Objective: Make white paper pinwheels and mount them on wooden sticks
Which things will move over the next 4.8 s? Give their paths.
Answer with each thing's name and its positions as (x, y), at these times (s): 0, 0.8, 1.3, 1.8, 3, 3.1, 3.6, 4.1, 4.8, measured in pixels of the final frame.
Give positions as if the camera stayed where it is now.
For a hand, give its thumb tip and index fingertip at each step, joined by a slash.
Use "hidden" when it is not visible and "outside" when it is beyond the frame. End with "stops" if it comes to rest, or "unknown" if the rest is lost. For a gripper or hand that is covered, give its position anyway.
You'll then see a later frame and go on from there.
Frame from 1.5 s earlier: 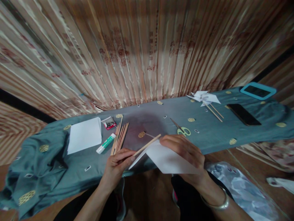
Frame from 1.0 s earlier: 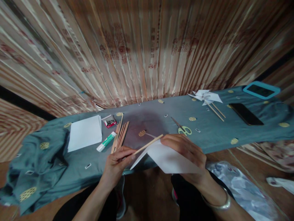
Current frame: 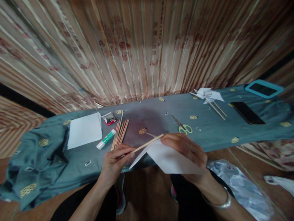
white paper pinwheel: (166, 155) (156, 138) (156, 139) (156, 139) (149, 141) (149, 141) (150, 143) (150, 146) (149, 149)
wooden stick: (144, 146) (138, 150) (138, 150) (137, 151) (114, 170) (115, 170) (115, 173) (115, 171) (113, 167)
left hand: (134, 153)/(136, 151) (134, 155)/(136, 151) (134, 154)/(136, 151) (137, 154)/(138, 147) (147, 144)/(144, 147) (147, 145)/(144, 147) (148, 147)/(146, 149) (149, 151)/(148, 149) (149, 161)/(148, 155)
right hand: (166, 153)/(162, 144) (159, 139)/(160, 136) (159, 138)/(159, 131) (160, 139)/(160, 135) (150, 146)/(148, 140) (149, 147)/(148, 141) (150, 149)/(149, 145) (151, 149)/(149, 144) (150, 150)/(149, 147)

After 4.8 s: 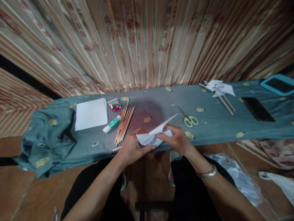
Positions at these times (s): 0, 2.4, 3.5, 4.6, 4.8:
white paper pinwheel: (155, 134) (159, 154) (156, 136) (150, 141) (149, 140)
wooden stick: (119, 148) (120, 155) (143, 143) (146, 169) (146, 167)
left hand: (154, 145)/(153, 140) (148, 158)/(154, 143) (139, 146)/(144, 144) (150, 160)/(153, 159) (150, 160)/(153, 158)

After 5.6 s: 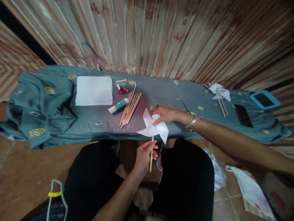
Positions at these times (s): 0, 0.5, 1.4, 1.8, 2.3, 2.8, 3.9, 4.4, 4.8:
white paper pinwheel: (153, 126) (153, 125) (154, 126) (153, 126) (153, 126) (153, 125) (160, 118) (166, 83) (169, 74)
wooden stick: (152, 149) (152, 148) (153, 143) (153, 142) (153, 143) (153, 142) (157, 143) (160, 114) (162, 99)
left hand: (158, 141)/(156, 141) (158, 141)/(156, 141) (155, 139)/(157, 141) (155, 138)/(158, 141) (155, 138)/(158, 141) (155, 139)/(159, 140) (162, 136)/(163, 137) (167, 109)/(164, 111) (168, 96)/(167, 98)
right hand: (154, 125)/(156, 121) (154, 126)/(157, 122) (152, 125)/(156, 121) (152, 124)/(155, 121) (153, 124)/(155, 122) (153, 125)/(155, 122) (159, 107)/(160, 108) (189, 96)/(177, 98) (152, 122)/(150, 125)

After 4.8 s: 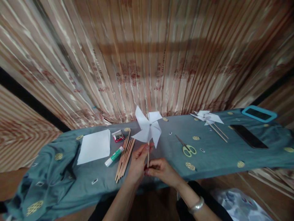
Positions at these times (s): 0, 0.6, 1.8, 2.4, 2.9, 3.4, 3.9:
white paper pinwheel: (149, 125) (150, 123) (155, 132) (160, 133) (154, 129) stops
wooden stick: (148, 147) (148, 144) (149, 149) (153, 154) (148, 153) stops
left hand: (150, 145)/(153, 144) (150, 150)/(150, 147) (151, 153)/(151, 150) (155, 158)/(155, 155) (150, 153)/(151, 150) (149, 155)/(150, 151) (149, 156)/(150, 151)
right hand: (144, 173)/(144, 176) (151, 158)/(149, 158) (160, 148)/(158, 141) (173, 133)/(172, 125) (166, 142)/(166, 134) (172, 139)/(171, 136) (169, 138)/(170, 131)

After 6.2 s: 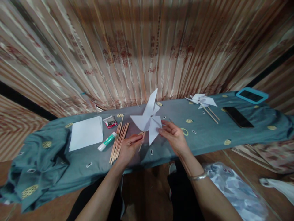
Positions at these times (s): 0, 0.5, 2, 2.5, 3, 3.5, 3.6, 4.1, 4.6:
right hand: (157, 131)/(157, 124) (165, 125)/(166, 121) (166, 125)/(169, 118) (146, 143)/(145, 139) (162, 128)/(166, 119) (155, 134)/(157, 127) (149, 142)/(149, 134) (168, 126)/(170, 119) (164, 128)/(163, 123)

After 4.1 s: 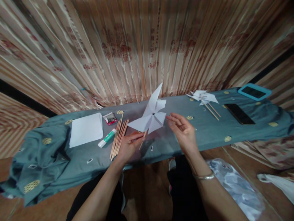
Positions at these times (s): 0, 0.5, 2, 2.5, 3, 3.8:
white paper pinwheel: (152, 114) (153, 114) (135, 109) (192, 91) (199, 97) (192, 100)
wooden stick: (145, 135) (145, 134) (146, 127) (197, 106) (205, 109) (201, 114)
left hand: (145, 138)/(147, 135) (145, 138)/(147, 135) (150, 136)/(151, 130) (151, 141)/(152, 135) (150, 142)/(152, 137) (150, 146)/(153, 147)
right hand: (168, 122)/(171, 116) (164, 124)/(164, 119) (152, 139)/(151, 140) (200, 116)/(198, 116) (207, 114)/(209, 115) (156, 124)/(154, 125)

